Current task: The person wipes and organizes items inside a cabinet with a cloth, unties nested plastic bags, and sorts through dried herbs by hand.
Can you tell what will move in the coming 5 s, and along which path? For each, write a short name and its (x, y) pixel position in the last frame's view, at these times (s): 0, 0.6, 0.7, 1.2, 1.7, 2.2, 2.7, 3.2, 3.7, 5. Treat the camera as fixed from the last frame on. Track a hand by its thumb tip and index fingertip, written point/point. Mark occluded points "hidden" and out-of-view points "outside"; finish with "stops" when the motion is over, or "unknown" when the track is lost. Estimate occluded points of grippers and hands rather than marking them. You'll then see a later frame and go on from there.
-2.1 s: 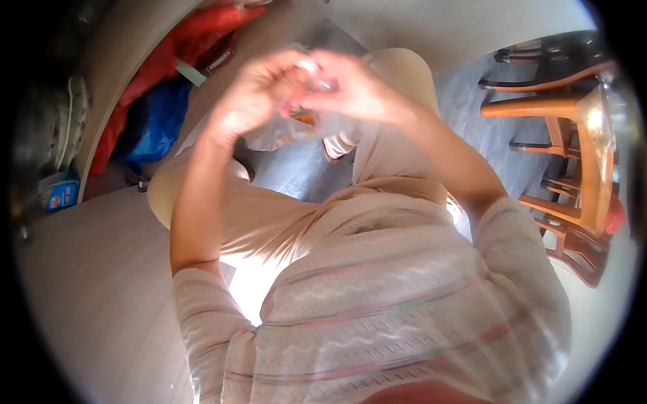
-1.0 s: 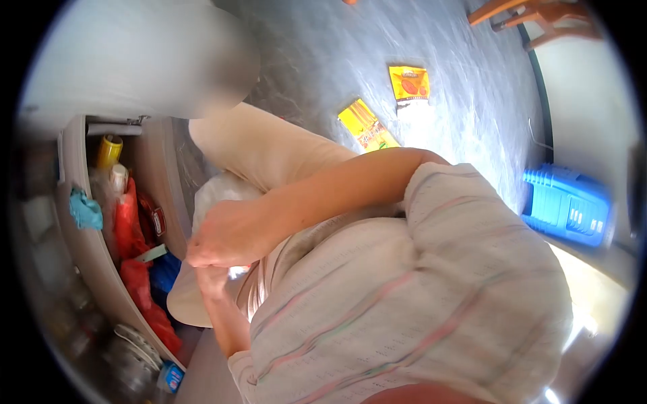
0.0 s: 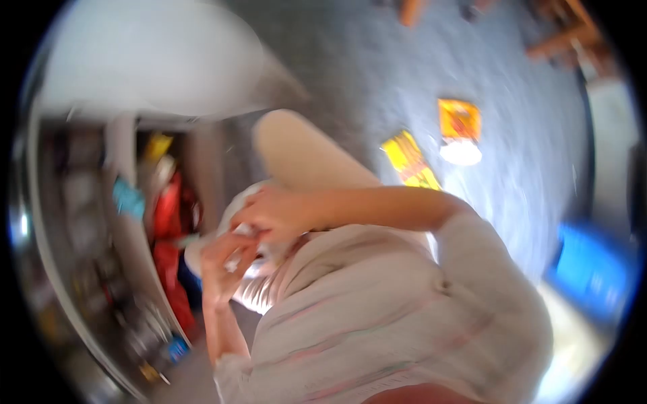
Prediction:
small knotted clear plastic bag of food: (243, 224) (275, 218) (262, 210) (252, 186) (290, 208) (291, 204) (283, 198) (284, 202) (282, 201) (264, 221)
left hand: (251, 249)/(252, 244) (202, 253)/(192, 259) (189, 260)/(179, 270) (172, 256)/(188, 262) (197, 232)/(216, 247) (248, 214)/(248, 209) (243, 225)/(242, 220) (249, 230)/(244, 224) (238, 221)/(239, 219) (214, 244)/(222, 235)
right hand: (257, 243)/(233, 232) (212, 228)/(213, 230) (198, 232)/(201, 233) (202, 171)/(208, 176) (227, 177)/(237, 184) (225, 232)/(215, 230) (259, 208)/(267, 202) (257, 237)/(255, 229) (252, 220)/(254, 212) (406, 127)/(403, 127)

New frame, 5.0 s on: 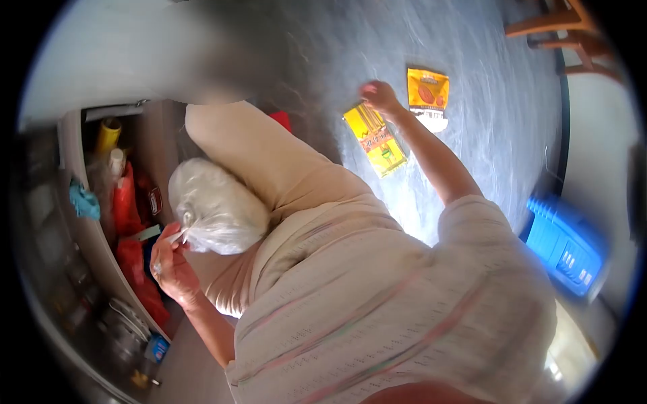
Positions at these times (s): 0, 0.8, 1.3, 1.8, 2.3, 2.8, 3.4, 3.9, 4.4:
small knotted clear plastic bag of food: (217, 207) (187, 221) (205, 200) (219, 187) (219, 191) stops
orange and white snack pouch: (429, 98) (430, 97) (427, 77) (320, 94) (113, 312) (61, 303) (27, 248) (28, 231) hidden
left hand: (165, 249)/(172, 237) (147, 237)/(154, 238) (169, 232)/(175, 228) (197, 212)/(202, 212) (150, 315)/(134, 268) (65, 313)/(61, 306) unknown
right hand: (363, 96)/(359, 96) (416, 119)/(417, 122) (438, 107)/(438, 102) (410, 124)/(382, 104) (160, 240)/(145, 240) (118, 275)/(118, 274) (104, 262)/(106, 264) (99, 261)/(101, 263) (89, 236)/(91, 239)

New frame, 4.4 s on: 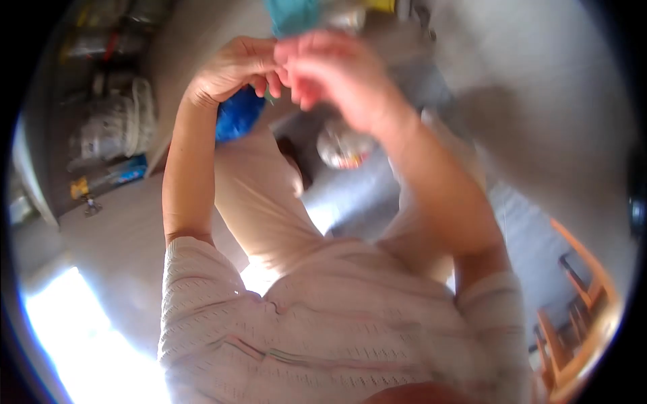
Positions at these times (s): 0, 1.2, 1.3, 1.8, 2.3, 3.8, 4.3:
small knotted clear plastic bag of food: (346, 143) (347, 117) (335, 116) (310, 98) outside (79, 71) (82, 64)
left hand: (285, 58)/(293, 65) (290, 139)/(292, 147) (262, 142)/(266, 152) (181, 158)/(192, 159) (141, 152)/(146, 140) (154, 142)/(157, 132) (152, 142)/(155, 132)
right hand: (291, 68)/(279, 64) (315, 157)/(322, 90) (298, 156)/(312, 91) (261, 141)/(265, 119) (123, 36)/(128, 32) (66, 107)/(77, 105) (74, 103)/(80, 91)

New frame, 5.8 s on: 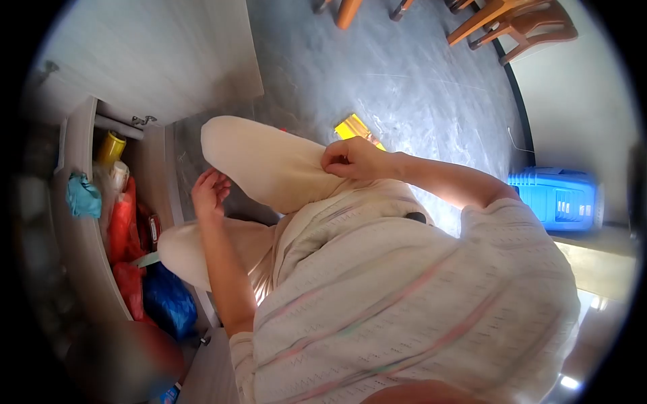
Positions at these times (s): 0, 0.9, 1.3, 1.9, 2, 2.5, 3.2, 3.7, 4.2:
red plastic bag of dried herbs: hidden hidden hidden outside outside outside outside (313, 38) (272, 125)
left hand: (214, 163)/(214, 160) (334, 169)/(326, 162) (350, 178)/(330, 179) (338, 86)/(331, 82) (357, 16)/(353, 8) (388, 20)/(382, 20) (341, 70)/(335, 67) (304, 47)/(301, 50) (242, 146)/(250, 130)
right hand: (330, 168)/(321, 160) (452, 29)/(448, 31) (335, 52)/(333, 52) (409, 36)/(403, 36) (468, 4)/(464, 3) outside outside (332, 54)/(335, 44) (304, 117)/(293, 90)

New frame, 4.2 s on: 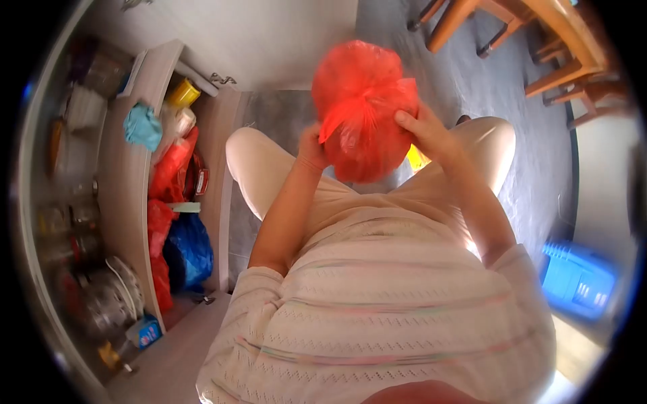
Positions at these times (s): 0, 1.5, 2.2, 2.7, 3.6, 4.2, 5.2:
red plastic bag of dried herbs: (364, 111) (206, 192) (171, 215) (168, 194) (231, 276) (231, 268) (218, 280)
left hand: (329, 121)/(340, 110) (193, 219)/(181, 200) (144, 235)/(142, 224) (132, 241)/(136, 222) (236, 293)/(221, 295) (240, 279)/(223, 276) (228, 311)/(216, 311)
right hand: (400, 109)/(391, 86) (206, 187)/(192, 143) (146, 178)/(154, 182) (156, 176)/(160, 191) (239, 156)/(232, 156) (236, 258)/(218, 263) (204, 246)/(193, 251)

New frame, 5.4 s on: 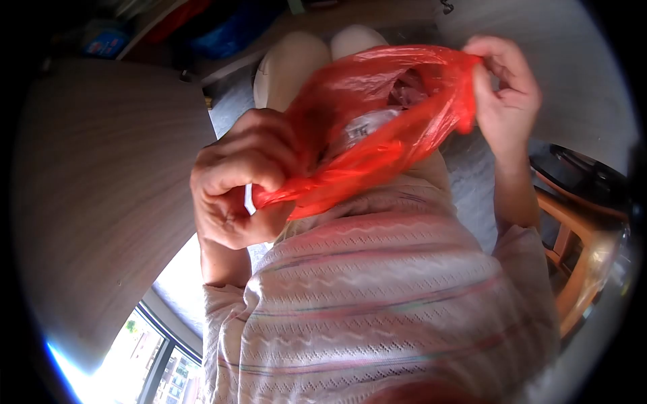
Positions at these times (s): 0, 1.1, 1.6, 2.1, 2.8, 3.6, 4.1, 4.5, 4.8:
red plastic bag of dried herbs: (372, 126) (364, 133) (356, 142) (326, 137) (337, 141) (309, 127) (314, 119) (329, 112) (323, 109)
clear plastic bag with black print: (372, 123) (372, 128) (381, 136) (315, 141) (331, 168) (308, 106) (320, 95) (342, 88) (334, 83)
left hand: (284, 194)/(282, 185) (314, 162)/(333, 142) (344, 185)/(358, 136) (276, 212)/(278, 193) (292, 213)/(298, 186) (274, 230)/(275, 226) (289, 184)/(275, 161) (320, 179)/(284, 113) (302, 169)/(283, 121)
right hand: (470, 59)/(470, 45) (539, 103)/(524, 36) (533, 135)/(529, 44) (361, 123)/(329, 108) (365, 165)/(312, 142) (350, 52)/(345, 34) (374, 43)/(364, 19) (393, 26)/(381, 10) (376, 43)/(363, 27)

